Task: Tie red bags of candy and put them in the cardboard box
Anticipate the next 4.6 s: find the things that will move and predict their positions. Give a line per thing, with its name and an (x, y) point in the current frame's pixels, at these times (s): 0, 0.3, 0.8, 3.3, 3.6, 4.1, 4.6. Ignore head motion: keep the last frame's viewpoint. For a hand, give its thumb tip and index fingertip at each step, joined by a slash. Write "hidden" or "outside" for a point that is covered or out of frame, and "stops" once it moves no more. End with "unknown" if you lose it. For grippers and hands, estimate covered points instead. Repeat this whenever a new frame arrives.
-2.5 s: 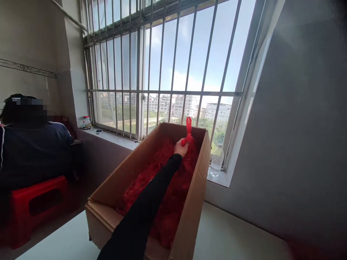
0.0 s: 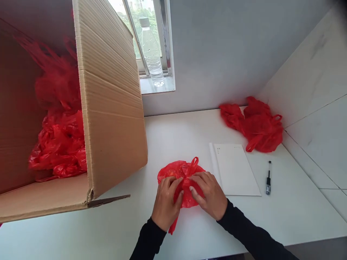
red plastic candy bag: (182, 182) (185, 186) (187, 187) (178, 203) (183, 198) (190, 193) (187, 195)
left hand: (182, 190)/(185, 179) (168, 189)/(172, 185) (163, 192)/(167, 189) (154, 198)/(158, 217) (161, 198)/(161, 215) (168, 197)/(171, 193) (160, 203)/(159, 197)
right hand: (194, 190)/(189, 183) (205, 183)/(203, 183) (213, 180)/(213, 181) unknown

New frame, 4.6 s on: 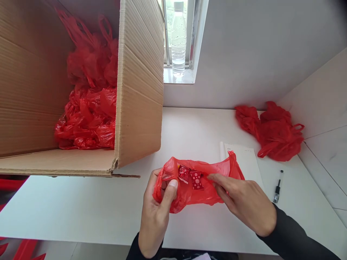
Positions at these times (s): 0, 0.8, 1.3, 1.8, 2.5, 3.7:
red plastic candy bag: (192, 184) (208, 206) (203, 204) (200, 221) (199, 200) (195, 190)
left hand: (173, 183)/(171, 179) (187, 194)/(195, 199) (175, 186)/(186, 191) (218, 211)/(220, 216) (192, 191)/(202, 176) (177, 195)/(183, 173)

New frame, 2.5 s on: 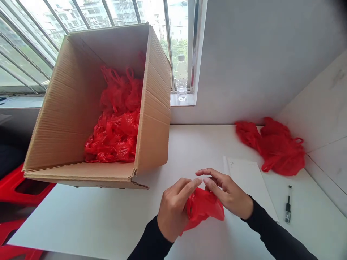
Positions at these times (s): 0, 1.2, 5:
red plastic candy bag: (203, 207) (200, 199) hidden
left hand: (197, 198)/(204, 184) (184, 203)/(188, 183) unknown
right hand: (204, 179)/(196, 175) (223, 184)/(219, 184) (236, 178)/(229, 174)

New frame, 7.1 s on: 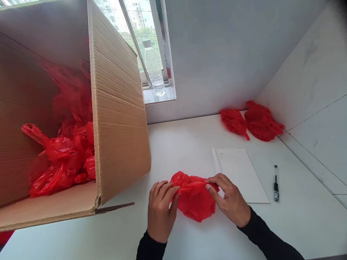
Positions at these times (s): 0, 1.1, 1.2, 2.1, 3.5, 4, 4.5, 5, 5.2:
red plastic candy bag: (195, 196) (190, 196) (192, 199) (185, 198) (190, 197) (193, 199) (194, 195) (194, 204) (196, 204)
left hand: (176, 194)/(181, 189) (163, 205)/(165, 194) (167, 208)/(168, 195) (160, 200)/(164, 219) (193, 203)/(189, 191) (187, 190)/(182, 192) (177, 200)/(175, 193) (173, 202)/(180, 202) (179, 202)/(184, 200)
right hand: (210, 184)/(207, 186) (201, 202)/(207, 216) (203, 197)/(203, 203) (199, 191)/(195, 189) (203, 198)/(200, 202) (195, 192)/(198, 190) (193, 199)/(187, 193) (208, 205)/(213, 214) (216, 195)/(214, 204)

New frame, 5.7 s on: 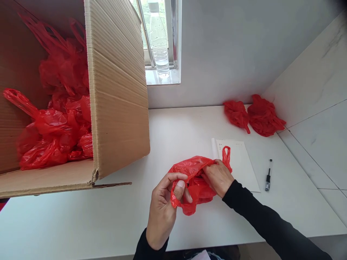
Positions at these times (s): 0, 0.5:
left hand: (183, 181)/(187, 179) (177, 195)/(182, 188)
right hand: (206, 171)/(206, 178) (218, 194)/(210, 180)

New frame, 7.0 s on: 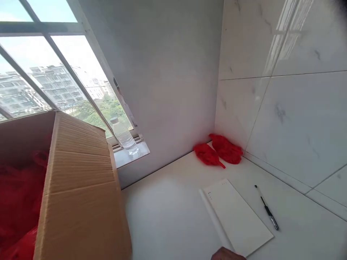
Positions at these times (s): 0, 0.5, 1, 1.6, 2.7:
red plastic candy bag: (207, 155) (203, 152) (196, 196) outside outside

